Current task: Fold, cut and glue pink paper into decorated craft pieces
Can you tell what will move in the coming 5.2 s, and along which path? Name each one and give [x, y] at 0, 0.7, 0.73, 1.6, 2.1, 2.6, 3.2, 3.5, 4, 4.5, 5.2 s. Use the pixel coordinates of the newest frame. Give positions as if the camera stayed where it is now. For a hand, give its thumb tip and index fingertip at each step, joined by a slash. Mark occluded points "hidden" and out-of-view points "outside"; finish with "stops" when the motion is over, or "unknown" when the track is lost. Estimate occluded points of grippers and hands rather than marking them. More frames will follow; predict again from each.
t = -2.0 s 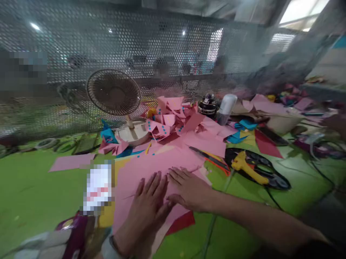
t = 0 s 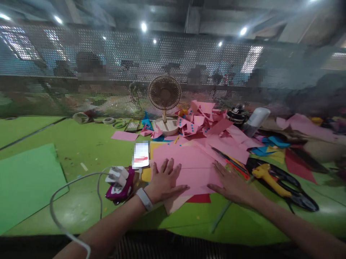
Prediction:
folded pink paper: [191, 158] [185, 155] [185, 155] [189, 155] [189, 157] [189, 158] [186, 159] [188, 157] [189, 153] [187, 149] [192, 153]
left hand: [186, 189]/[182, 165] [185, 189]/[182, 166] [185, 189]/[182, 165] [185, 187]/[182, 164] [184, 180]/[181, 163] [185, 169]/[176, 171] [162, 168]/[154, 164] [168, 157]/[157, 162] [181, 150]/[177, 161] [185, 154]/[186, 159] [185, 158]/[185, 160]
right hand: [211, 186]/[213, 165] [180, 170]/[189, 171] [181, 170]/[190, 171] [216, 164]/[226, 168] [190, 170]/[198, 171] [190, 170]/[199, 170] [190, 170]/[200, 171] [191, 168]/[199, 170] [195, 163]/[199, 163] [194, 163]/[195, 166] [198, 150]/[207, 156]

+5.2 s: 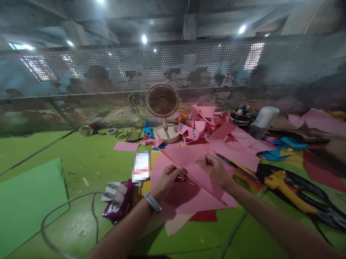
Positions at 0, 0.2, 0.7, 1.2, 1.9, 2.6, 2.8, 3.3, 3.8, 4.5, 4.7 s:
folded pink paper: [192, 164] [192, 164] [193, 164] [193, 166] [190, 160] [191, 165] [190, 168] [190, 171] [187, 163] [192, 165] [202, 178]
left hand: [185, 170]/[186, 172] [185, 169]/[186, 170] [185, 167]/[183, 170] [184, 165]/[182, 170] [182, 165]/[176, 165] [181, 167]/[179, 170] [179, 164]/[178, 169] [183, 167]/[180, 171] [191, 177]/[189, 178] [194, 178]/[193, 182] [197, 185]/[194, 188]
right hand: [199, 161]/[209, 167] [199, 161]/[209, 166] [198, 160]/[209, 166] [194, 176]/[190, 174] [193, 178]/[189, 176] [199, 178]/[184, 175] [196, 182]/[184, 181] [196, 185]/[183, 184] [196, 178]/[192, 173] [196, 166]/[198, 165] [198, 163]/[198, 163]

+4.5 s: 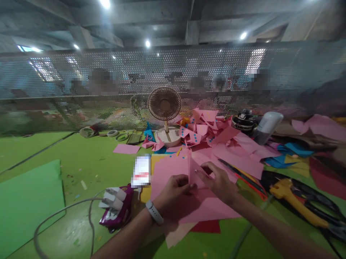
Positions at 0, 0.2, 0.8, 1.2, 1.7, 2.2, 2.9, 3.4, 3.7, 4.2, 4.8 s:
folded pink paper: [195, 170] [205, 185] [207, 186] [201, 179] [189, 162] [191, 165] [190, 165] [189, 164] [189, 163] [190, 165] [189, 166]
left hand: [197, 184]/[196, 188] [200, 192]/[197, 195] [200, 187]/[197, 198] [196, 181]/[194, 190] [185, 171]/[187, 173] [186, 172]/[187, 174] [185, 171]/[185, 174] [185, 171]/[186, 174] [184, 169]/[182, 178] [187, 170]/[185, 180] [194, 179]/[195, 183]
right hand: [199, 172]/[201, 171] [202, 169]/[201, 169] [200, 172]/[203, 177] [209, 159]/[203, 166] [201, 172]/[199, 167] [203, 166]/[201, 168] stops

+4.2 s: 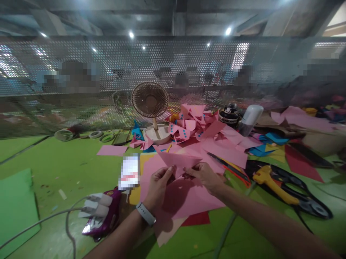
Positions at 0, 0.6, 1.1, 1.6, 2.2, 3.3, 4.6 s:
left hand: [175, 168]/[174, 178] [183, 176]/[184, 180] [182, 176]/[182, 183] [180, 175]/[181, 182] [177, 176]/[180, 181] [178, 177]/[179, 182] [177, 178]/[174, 179]
right hand: [184, 169]/[184, 174] [185, 170]/[185, 174] [184, 169]/[186, 174] [190, 160]/[188, 167] [197, 154]/[198, 158] [193, 158]/[194, 164] [193, 166]/[193, 169]

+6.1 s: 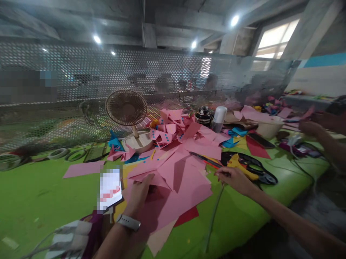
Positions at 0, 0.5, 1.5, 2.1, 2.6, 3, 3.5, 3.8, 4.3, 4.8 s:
rectangular pink paper offcut: [203, 149] [203, 149] [203, 149] [203, 149] [203, 149] [200, 147] [198, 145] [193, 136] [183, 147] [183, 147]
left hand: [153, 174]/[154, 182] [153, 175]/[152, 175] [154, 174]/[155, 180] [153, 174]/[154, 177] [149, 180]/[149, 176] [147, 185]/[151, 175] [150, 179]/[152, 174] [148, 183]/[150, 177] [151, 174]/[154, 178] [151, 173]/[154, 182]
right hand: [217, 174]/[216, 178] [214, 183]/[212, 186] [207, 188]/[205, 189] [207, 185]/[204, 185] [212, 158]/[210, 154] [201, 150]/[202, 144] [196, 143]/[199, 142] [191, 132]/[194, 135] [201, 148]/[201, 147] [201, 145]/[202, 145]

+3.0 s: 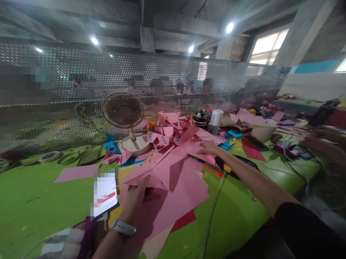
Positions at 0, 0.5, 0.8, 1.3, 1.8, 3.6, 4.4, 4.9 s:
black-handled scissors: hidden hidden hidden hidden hidden [181, 176] [183, 160] [184, 169]
rectangular pink paper offcut: [197, 150] [195, 148] [190, 139] [180, 151] stops
left hand: [143, 189]/[148, 179] [147, 183]/[148, 178] [144, 188]/[147, 181] [147, 178]/[151, 182] [148, 177]/[151, 186] [146, 183]/[149, 182] [146, 176]/[148, 181] [158, 179]/[163, 185]
right hand: [198, 153]/[199, 147] [193, 146]/[196, 145] [188, 135]/[191, 138] [198, 151]/[198, 149] [198, 148]/[199, 147] [186, 177]/[189, 176] [178, 171]/[177, 160] [174, 177]/[177, 161]

